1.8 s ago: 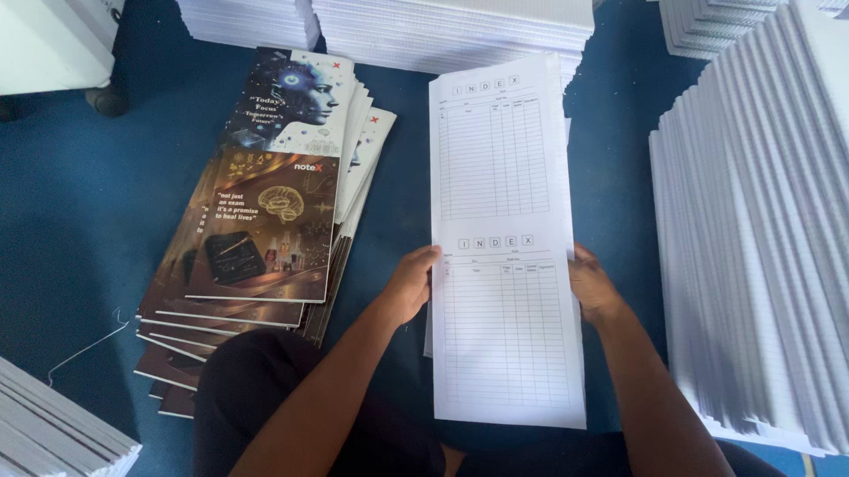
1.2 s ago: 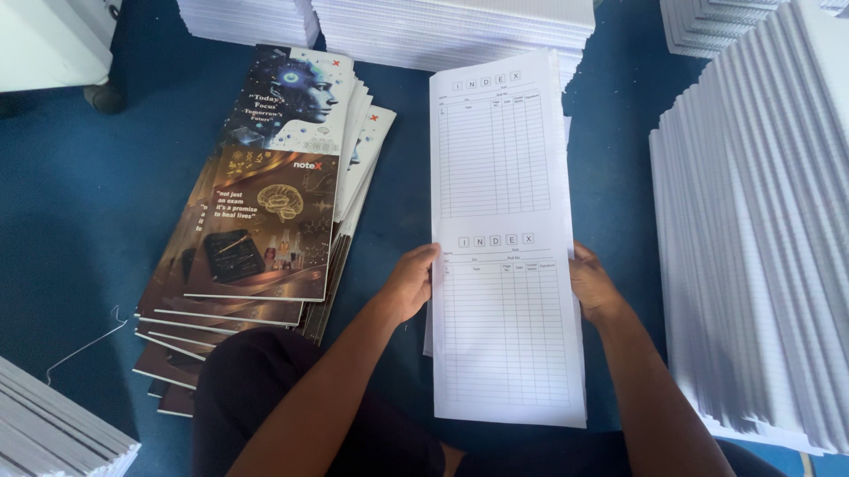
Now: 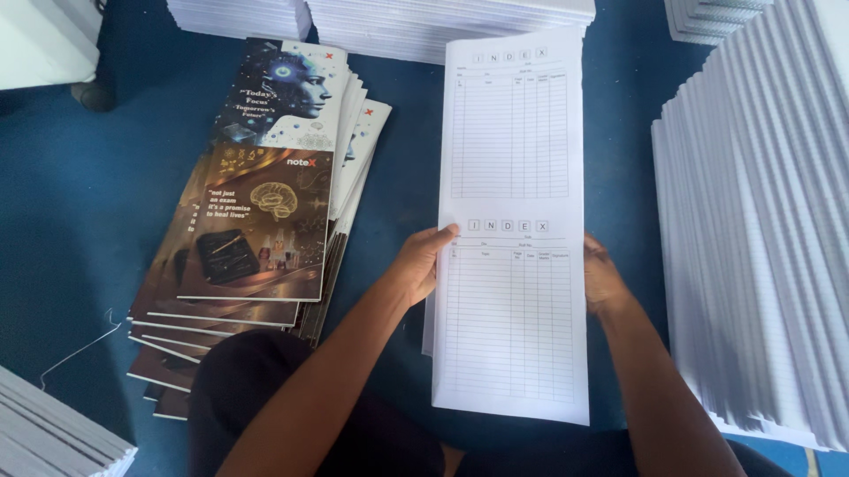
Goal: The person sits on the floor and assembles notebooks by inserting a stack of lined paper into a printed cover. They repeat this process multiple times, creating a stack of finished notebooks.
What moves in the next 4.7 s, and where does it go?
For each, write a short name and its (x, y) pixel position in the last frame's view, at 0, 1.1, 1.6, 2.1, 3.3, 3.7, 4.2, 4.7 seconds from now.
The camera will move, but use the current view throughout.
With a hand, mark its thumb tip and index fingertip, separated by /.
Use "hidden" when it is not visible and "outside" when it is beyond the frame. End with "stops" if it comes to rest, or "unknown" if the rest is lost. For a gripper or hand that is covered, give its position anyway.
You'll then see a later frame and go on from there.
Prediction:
lined paper stack with index page: (512, 228) (496, 231) (495, 235) (495, 222) (495, 243) (489, 252) (510, 235) (510, 243)
left hand: (457, 225)/(469, 235) (458, 233)/(467, 237) (461, 242)/(469, 242) (458, 236)/(469, 231) (467, 244)/(469, 240) (462, 251)/(462, 256) (461, 246)/(467, 248) (466, 277)/(468, 275)
right hand: (560, 225)/(543, 227) (537, 229)/(525, 228) (537, 230)/(532, 223) (548, 215)/(527, 227) (525, 240)/(531, 236) (519, 250)/(524, 245) (541, 232)/(555, 221) (545, 243)/(553, 237)

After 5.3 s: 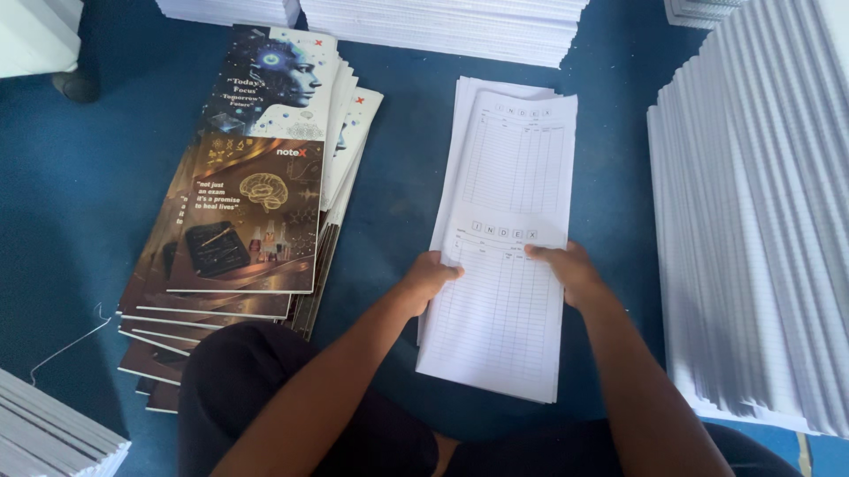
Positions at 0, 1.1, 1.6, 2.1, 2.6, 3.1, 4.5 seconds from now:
lined paper stack with index page: (507, 238) (511, 226) (507, 232) (509, 232) (521, 227) (546, 224) (552, 227)
printed noteX notebook cover: (261, 146) (261, 146) (265, 155) (296, 156) (393, 160) (441, 185) (475, 212)
left hand: (462, 270)/(464, 268) (359, 211)/(358, 210) (332, 238)/(294, 204) (351, 214)/(342, 213) (409, 210)/(401, 205) (473, 250)/(459, 237) (527, 284)/(522, 285)
right hand: (528, 249)/(535, 245) (535, 239)/(542, 233) (531, 245)/(537, 236) (532, 243)/(540, 236) (546, 239)/(555, 231) (575, 234)/(584, 223) (547, 235)/(552, 224)

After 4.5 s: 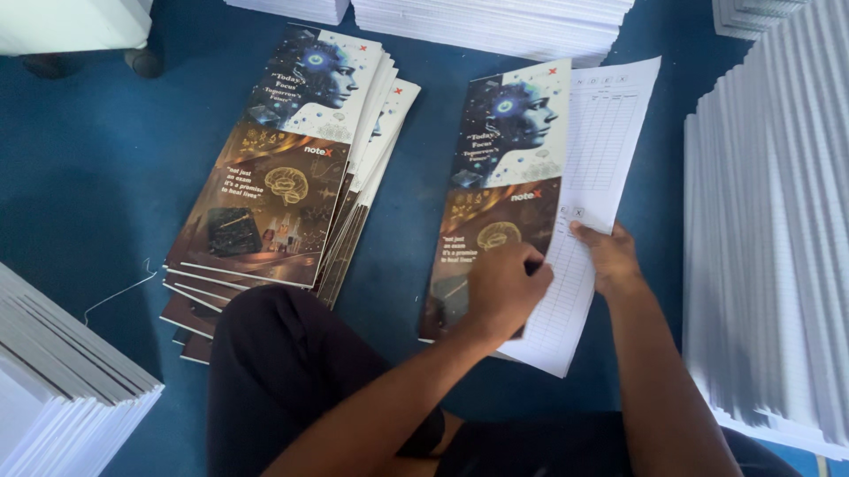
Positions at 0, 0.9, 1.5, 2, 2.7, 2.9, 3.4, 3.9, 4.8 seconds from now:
lined paper stack with index page: (578, 219) (582, 216) (593, 204) (597, 203) (599, 204) (599, 204) hidden hidden hidden
printed noteX notebook cover: (503, 192) (502, 200) (509, 192) (519, 195) (522, 197) (522, 197) (529, 195) (536, 190) (538, 190)
left hand: (548, 268)/(543, 269) (446, 214)/(454, 212) (444, 204)/(458, 195) (453, 204)/(467, 193) (455, 204)/(469, 193) (455, 204)/(470, 193) (460, 206)/(475, 196) (464, 194)/(479, 189) (479, 199)/(487, 200)

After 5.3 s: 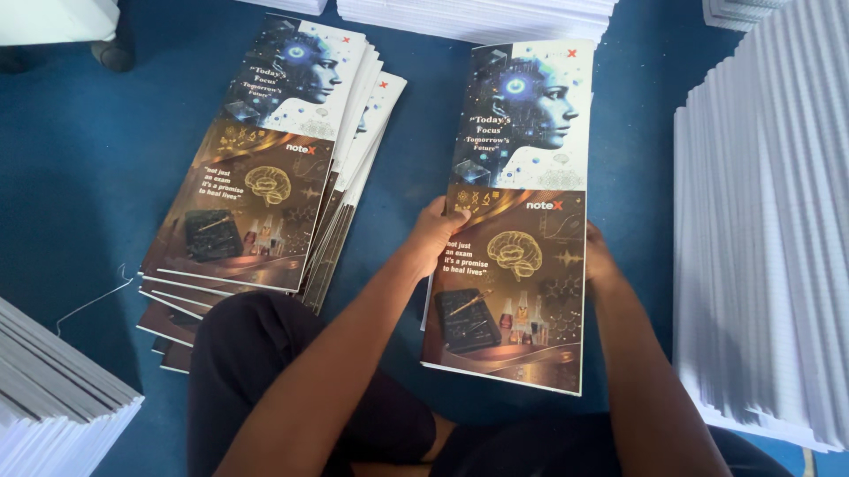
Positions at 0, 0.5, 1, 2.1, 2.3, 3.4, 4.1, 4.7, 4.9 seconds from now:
printed noteX notebook cover: (517, 199) (510, 211) (513, 209) (509, 197) (495, 188) (197, 138) outside outside outside
left hand: (468, 211)/(470, 203) (464, 225)/(464, 220) (467, 222)/(468, 218) (465, 202)/(463, 200) (449, 190)/(448, 186) (167, 154)/(177, 150) outside outside outside
right hand: (562, 231)/(559, 219) (553, 235)/(547, 229) (565, 223)/(554, 219) (547, 225)/(550, 222) (537, 214)/(538, 212) (295, 151)/(298, 139) outside outside outside

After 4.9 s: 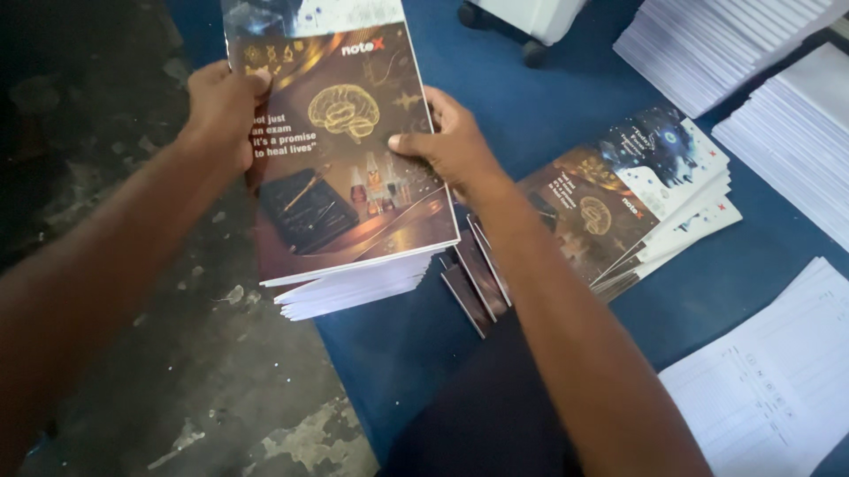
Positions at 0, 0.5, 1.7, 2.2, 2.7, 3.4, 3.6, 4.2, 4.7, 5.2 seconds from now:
printed noteX notebook cover: (325, 73) (319, 103) (322, 113) (343, 112) (343, 112) (343, 112) hidden hidden hidden hidden
single white index sheet: (763, 384) (763, 384) (763, 384) (763, 384) (763, 384) (763, 384) (763, 384) outside outside outside
left hand: (262, 72)/(268, 73) (272, 118)/(274, 117) (267, 139)/(255, 108) (417, 43)/(424, 24) (727, 153)/(726, 140) (724, 352)/(715, 330) (695, 369)/(679, 346) (699, 375)/(694, 365) (694, 371)/(693, 363) (708, 380)/(702, 370)
right hand: (392, 141)/(397, 93) (385, 187)/(389, 146) (384, 198)/(413, 154) (531, 145)/(552, 125) (731, 226)/(733, 217) (844, 472)/(838, 472) (793, 476)/outside (763, 470)/(776, 476) (769, 466)/(803, 476) outside

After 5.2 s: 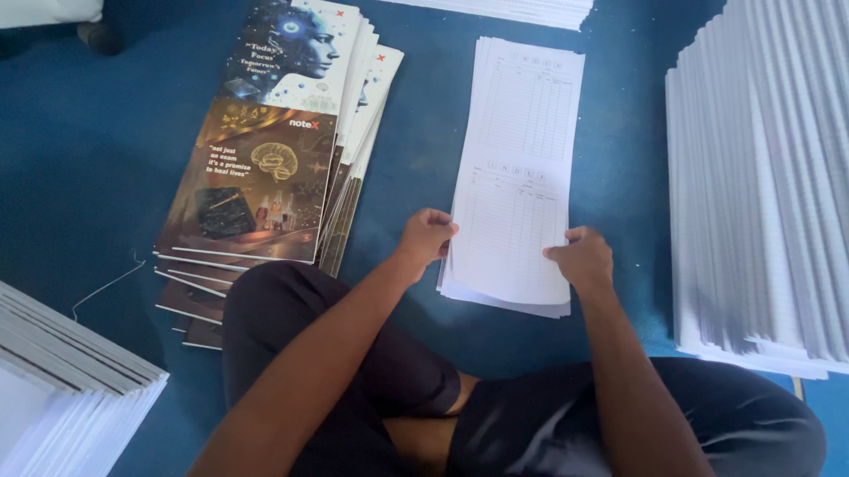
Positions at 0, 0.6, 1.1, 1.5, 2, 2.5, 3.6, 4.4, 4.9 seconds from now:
single white index sheet: (517, 172) (530, 168) (529, 152) (537, 156) (525, 157) (523, 155) (521, 151) (514, 149) (517, 156)
left hand: (455, 228)/(450, 222) (451, 227)/(454, 223) (459, 222)/(458, 216) (466, 224)/(474, 221) (463, 220)/(470, 223) (456, 218)/(458, 223) (452, 243)/(454, 240) (442, 241)/(445, 244) (450, 246)/(444, 238)
right hand: (548, 254)/(571, 240) (580, 232)/(585, 228) (584, 221)/(581, 224) (568, 226)/(565, 227) (560, 224)/(557, 228) (562, 220)/(561, 222) (561, 218)/(560, 220) (552, 217)/(547, 221) (562, 223)/(560, 227)

